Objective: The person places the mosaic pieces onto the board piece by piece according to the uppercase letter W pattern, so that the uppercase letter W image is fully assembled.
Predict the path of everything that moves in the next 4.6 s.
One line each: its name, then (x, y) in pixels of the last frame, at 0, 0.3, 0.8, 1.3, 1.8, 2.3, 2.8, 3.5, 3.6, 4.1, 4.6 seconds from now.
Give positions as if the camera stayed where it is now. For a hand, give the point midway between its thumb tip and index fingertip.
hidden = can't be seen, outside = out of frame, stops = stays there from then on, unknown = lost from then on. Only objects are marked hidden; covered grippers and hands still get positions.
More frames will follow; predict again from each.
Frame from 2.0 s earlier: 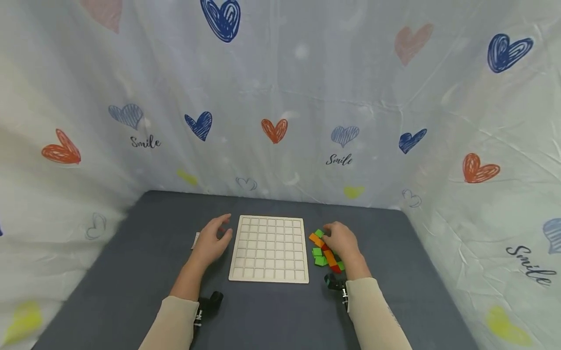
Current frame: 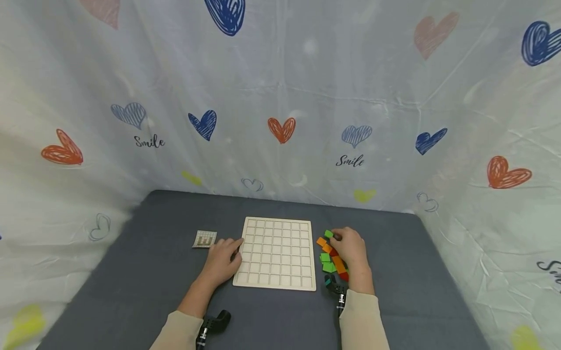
green square tile: (329, 234) (322, 230) (302, 231) (294, 238) stops
right hand: (329, 236) (322, 232) (302, 233) (295, 238) (296, 241) (295, 241) (295, 241) (292, 242) (292, 242) (297, 237) (317, 231)

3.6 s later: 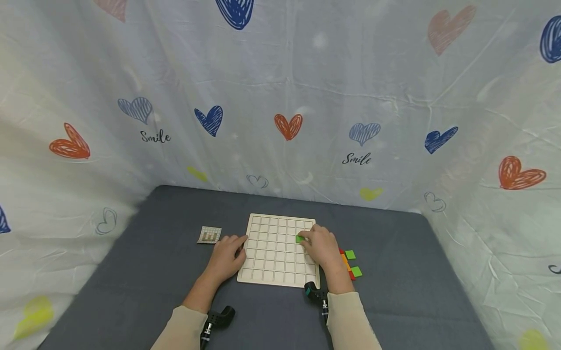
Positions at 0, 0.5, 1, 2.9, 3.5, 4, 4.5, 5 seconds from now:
orange square tile: (326, 240) (326, 240) (326, 240) (330, 235) (330, 226) (316, 230) (304, 240) (299, 248)
right hand: (297, 240) (301, 235) (322, 230) (331, 240) (331, 230) (317, 234) (304, 243) (298, 249)

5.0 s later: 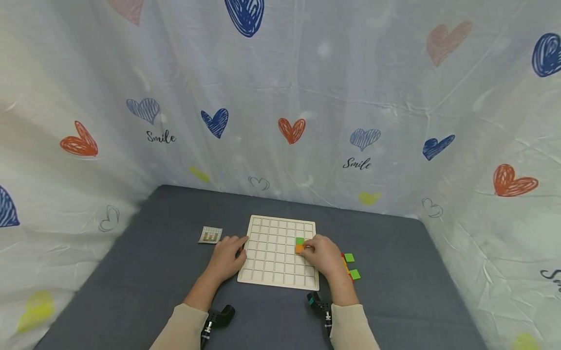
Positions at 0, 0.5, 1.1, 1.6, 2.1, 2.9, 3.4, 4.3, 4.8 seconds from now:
green square tile: (349, 258) (349, 258) (349, 258) (349, 258) (349, 258) (350, 256) (349, 256) (342, 240) (316, 240)
right hand: (298, 250) (300, 252) (306, 246) (326, 236) (344, 240) (350, 257) (351, 256) (342, 242) (317, 242)

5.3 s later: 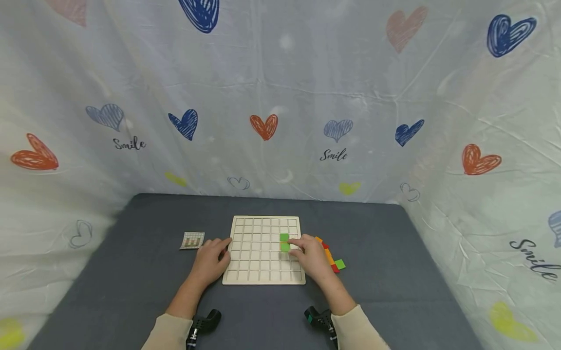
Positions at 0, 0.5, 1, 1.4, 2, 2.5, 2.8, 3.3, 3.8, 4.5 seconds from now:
right hand: (285, 248) (283, 254) (284, 255) (283, 256) (286, 255) (307, 244) (323, 244) (324, 248) (325, 247) (328, 243)

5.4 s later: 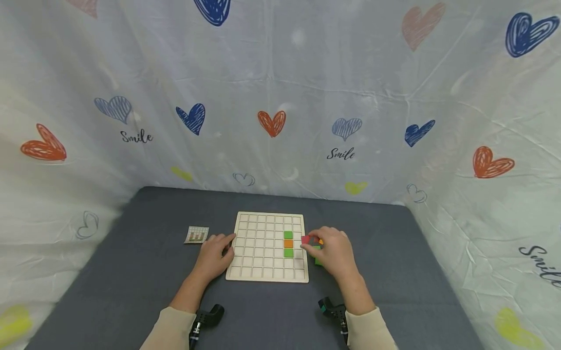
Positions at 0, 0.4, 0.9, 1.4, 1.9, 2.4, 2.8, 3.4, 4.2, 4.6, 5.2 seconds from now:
red quarter-circle tile: (305, 239) (291, 250) (289, 260) stops
green square tile: (318, 262) (318, 262) (318, 262) (318, 262) (318, 262) (318, 262) (318, 262) (321, 260) (319, 241) (301, 247) (277, 260)
right hand: (304, 244) (289, 254) (288, 267) (287, 264) (287, 262) (310, 247) (318, 250) (320, 264) (318, 246) (301, 251) (278, 262)

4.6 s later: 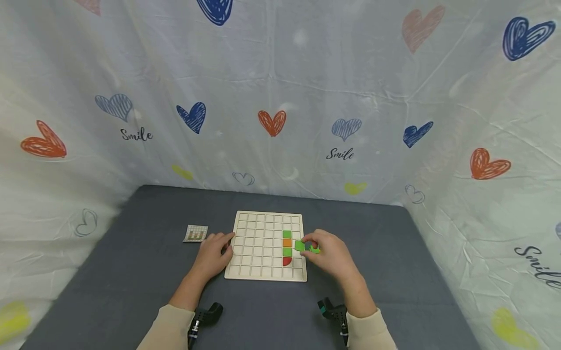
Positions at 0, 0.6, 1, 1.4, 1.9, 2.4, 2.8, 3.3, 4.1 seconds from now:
green square tile: (300, 246) (276, 259) stops
right hand: (299, 250) (277, 261) (276, 263) (275, 262) (276, 262) (284, 252) (306, 238) (320, 239) (320, 236)

